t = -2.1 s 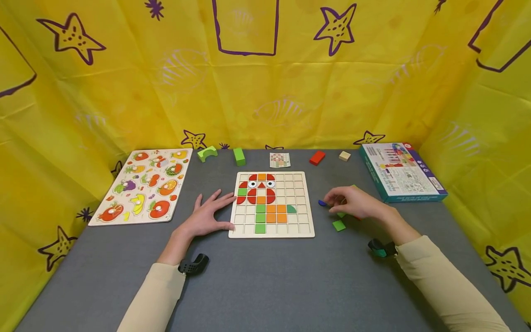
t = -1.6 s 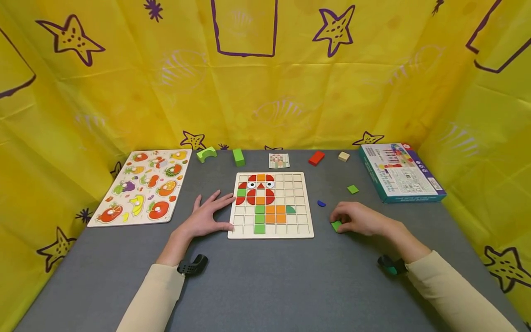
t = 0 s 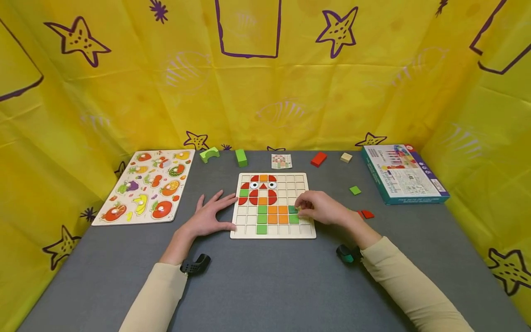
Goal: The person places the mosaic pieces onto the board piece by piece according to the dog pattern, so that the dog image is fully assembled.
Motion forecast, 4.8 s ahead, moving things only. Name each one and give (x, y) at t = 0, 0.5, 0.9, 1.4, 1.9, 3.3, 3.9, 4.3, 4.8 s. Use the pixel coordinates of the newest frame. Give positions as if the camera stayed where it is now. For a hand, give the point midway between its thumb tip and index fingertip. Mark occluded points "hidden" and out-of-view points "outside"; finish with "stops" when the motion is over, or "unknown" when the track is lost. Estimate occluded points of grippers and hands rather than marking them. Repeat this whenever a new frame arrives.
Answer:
green square tile: hidden (342, 215) (341, 213) (325, 214) (296, 225) (295, 229) stops
red quarter-circle tile: (368, 214) (368, 214) (368, 214) (368, 214) (368, 214) hidden hidden (365, 212) (358, 199)
right hand: (295, 213) (333, 208) (339, 216) (323, 215) (293, 224) (342, 208) (361, 212) (364, 216) (353, 204)

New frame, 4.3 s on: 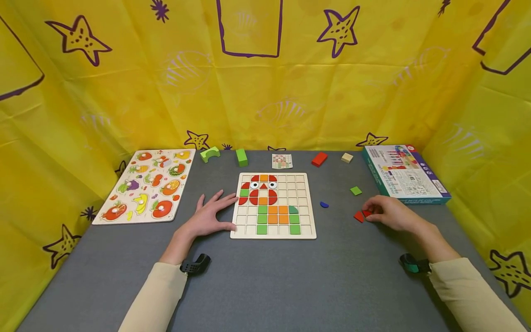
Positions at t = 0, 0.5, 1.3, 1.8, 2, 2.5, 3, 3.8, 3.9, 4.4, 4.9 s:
red quarter-circle tile: (366, 213) (359, 200) (303, 187) (283, 184) stops
green square tile: (356, 190) (356, 190) (356, 190) (356, 190) (356, 190) (356, 190) (354, 192) (352, 194) (350, 195) (318, 190) (289, 192)
right hand: (365, 217) (354, 205) (299, 188) (280, 182) (277, 183) (284, 179) (327, 180) (350, 194) (348, 193) (316, 188) (284, 189)

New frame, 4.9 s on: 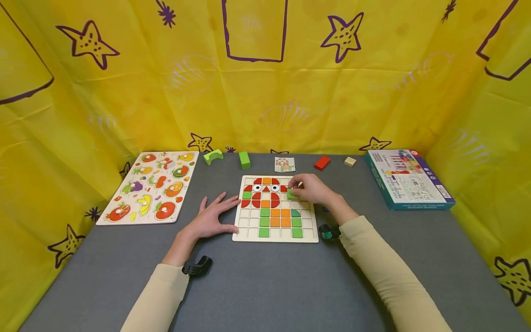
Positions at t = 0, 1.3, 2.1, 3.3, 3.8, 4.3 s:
red quarter-circle tile: (362, 220) (362, 220) (362, 220) (343, 217) (312, 204) (289, 198)
right hand: (287, 192) (307, 191) (351, 210) (338, 216) (307, 203) (285, 199)

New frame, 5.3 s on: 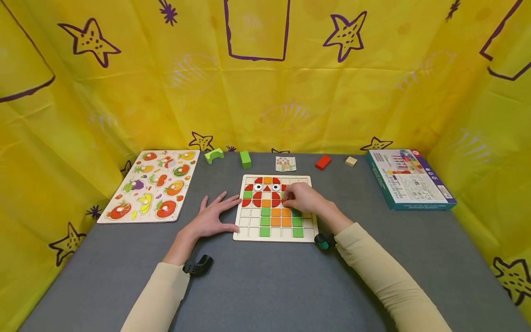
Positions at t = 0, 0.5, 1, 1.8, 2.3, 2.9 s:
small blue curved tile: hidden hidden hidden (326, 207) (314, 208) hidden
right hand: (281, 205) (284, 206) (302, 199) (323, 210) (310, 213) unknown

